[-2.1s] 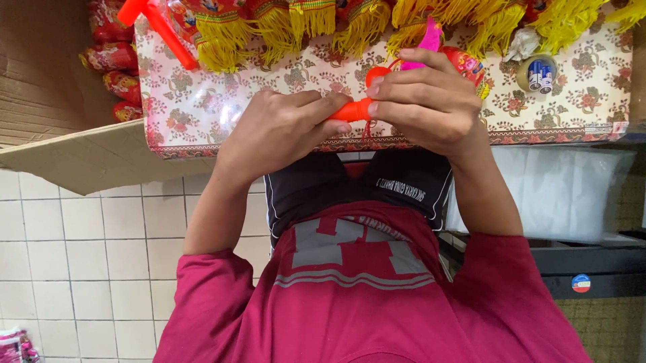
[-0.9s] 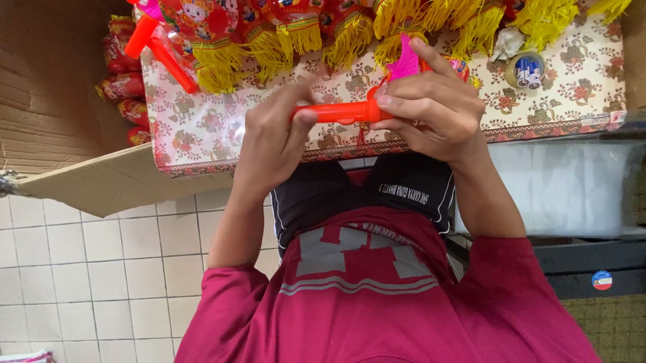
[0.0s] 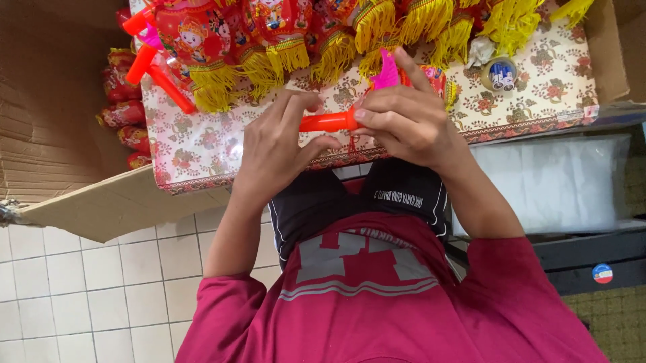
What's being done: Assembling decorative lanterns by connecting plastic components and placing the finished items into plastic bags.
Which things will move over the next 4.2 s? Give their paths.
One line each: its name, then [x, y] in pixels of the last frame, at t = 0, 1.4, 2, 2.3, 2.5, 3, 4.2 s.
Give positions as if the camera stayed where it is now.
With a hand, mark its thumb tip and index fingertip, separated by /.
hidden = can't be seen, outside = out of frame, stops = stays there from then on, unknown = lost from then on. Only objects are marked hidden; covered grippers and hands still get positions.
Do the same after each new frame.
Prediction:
red lantern with pink roof and orange handle: [422, 86] [399, 99] [355, 101] [351, 109] [353, 106] [343, 96] [365, 102]
crumpled white cloth: [480, 51] [480, 51] [474, 53] [471, 54] [438, 67] [360, 101] [399, 109]
left hand: [338, 136]/[315, 103] [362, 140]/[335, 95] [327, 117]/[331, 85] [321, 127]/[334, 82] [325, 121]/[330, 80] [337, 108]/[317, 65] [348, 117]/[346, 89]
right hand: [350, 127]/[356, 117] [402, 135]/[428, 71] [473, 69]/[473, 40] [476, 70]/[468, 53] [444, 73]/[440, 69] [364, 131]/[356, 115] [385, 150]/[402, 81]

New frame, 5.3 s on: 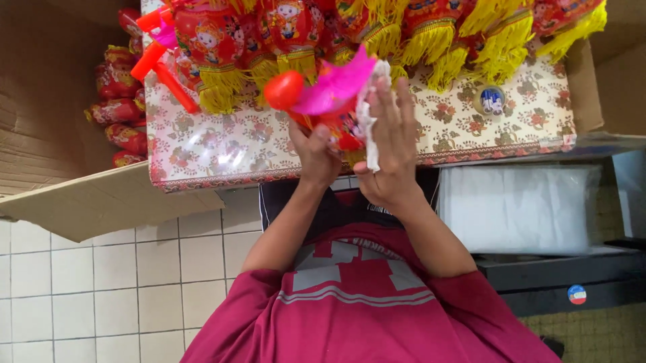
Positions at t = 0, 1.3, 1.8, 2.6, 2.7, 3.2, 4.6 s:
red lantern with pink roof and orange handle: [343, 111] [360, 105] [353, 83] [339, 104] [353, 114] [360, 116] [331, 109]
crumpled white cloth: [371, 113] [382, 117] [366, 121] [356, 111] [374, 116] [389, 113] [363, 107]
left hand: [324, 124]/[313, 88] [328, 131]/[337, 87] [351, 127]/[347, 120] [338, 136]/[339, 97] [339, 137]/[339, 97] [343, 136]/[343, 98] [302, 129]/[318, 102]
right hand: [354, 174]/[370, 97] [377, 137]/[377, 127] [370, 148]/[384, 108] [355, 154]/[368, 94] [361, 151]/[381, 74] [390, 121]/[386, 75] [332, 164]/[372, 83]

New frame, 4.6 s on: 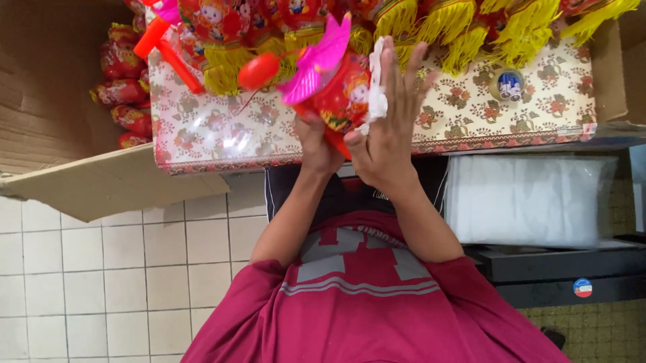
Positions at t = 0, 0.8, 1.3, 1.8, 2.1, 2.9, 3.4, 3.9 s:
red lantern with pink roof and orange handle: [341, 91] [334, 83] [335, 88] [361, 86] [358, 94] [310, 69] [372, 92] [573, 205]
crumpled white cloth: [376, 89] [343, 102] [366, 97] [417, 70] [409, 73] hidden hidden [433, 94]
left hand: [310, 112]/[328, 83] [318, 112]/[336, 77] [318, 114]/[342, 85] [330, 114]/[358, 92] [319, 108]/[349, 92] [298, 92]/[297, 85] [340, 98]/[335, 91] [565, 187]/[571, 166]
right hand: [341, 148]/[386, 62] [340, 137]/[364, 71] [361, 147]/[376, 64] [407, 131]/[390, 70] [422, 113]/[395, 59] [363, 111]/[365, 103] [421, 93]/[429, 85] [599, 207]/[580, 215]

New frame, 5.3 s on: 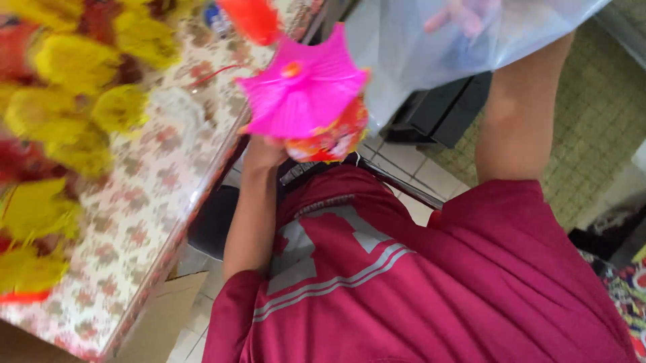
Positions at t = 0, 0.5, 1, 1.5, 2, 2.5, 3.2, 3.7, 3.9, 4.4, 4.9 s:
red lantern with pink roof and orange handle: [321, 121] [209, 142] [132, 269] [254, 239] [217, 260] [203, 269] [251, 232] [264, 196] [288, 192] [354, 275] [280, 215]
clear plastic bag: hidden hidden [290, 63] [333, 290] [307, 238] [302, 296] [300, 237] [294, 238] [300, 240] [325, 250] [270, 188]
left hand: [335, 86]/[337, 68] [261, 130]/[268, 110] [198, 199]/[219, 176] [153, 275]/[208, 184] [195, 289]/[207, 242] [150, 325]/[192, 248] [245, 280]/[211, 210] [272, 228]/[190, 181] [290, 210]/[201, 152] [287, 240]/[154, 182] [223, 224]/[220, 219]

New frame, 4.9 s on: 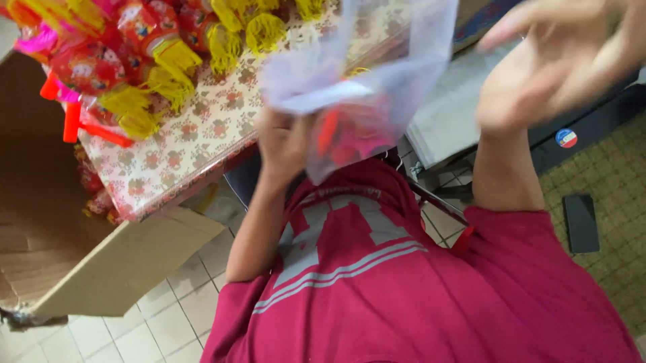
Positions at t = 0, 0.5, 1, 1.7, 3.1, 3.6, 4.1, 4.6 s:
red lantern with pink roof and orange handle: [358, 121] [298, 153] [266, 154] [300, 126] [254, 188] [220, 206] [236, 129] [221, 117]
clear plastic bag: [363, 91] [261, 108] [232, 115] [259, 87] [246, 166] [201, 193] [229, 113] [218, 95]
left hand: [315, 104]/[313, 102] [211, 109]/[157, 76] [180, 146]/[187, 163] [226, 140]/[174, 116] [149, 205]/[108, 196] [82, 268]/[75, 277] [186, 196]/[115, 138] [100, 148]/[147, 158]
right hand: [560, 68]/outside [339, 64]/[337, 70] [304, 89]/[317, 110] [344, 33]/[350, 44] [318, 92]/[321, 22] [273, 64]/[280, 65] [293, 23]/[315, 14] [267, 76]/[262, 21]

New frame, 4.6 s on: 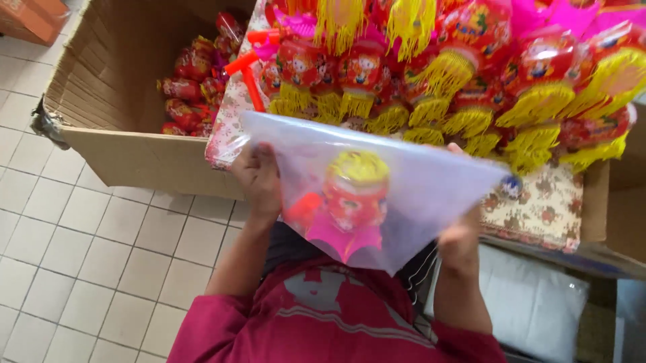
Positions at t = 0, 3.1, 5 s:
left hand: [260, 143]/[275, 165] outside [472, 72]/[503, 2]

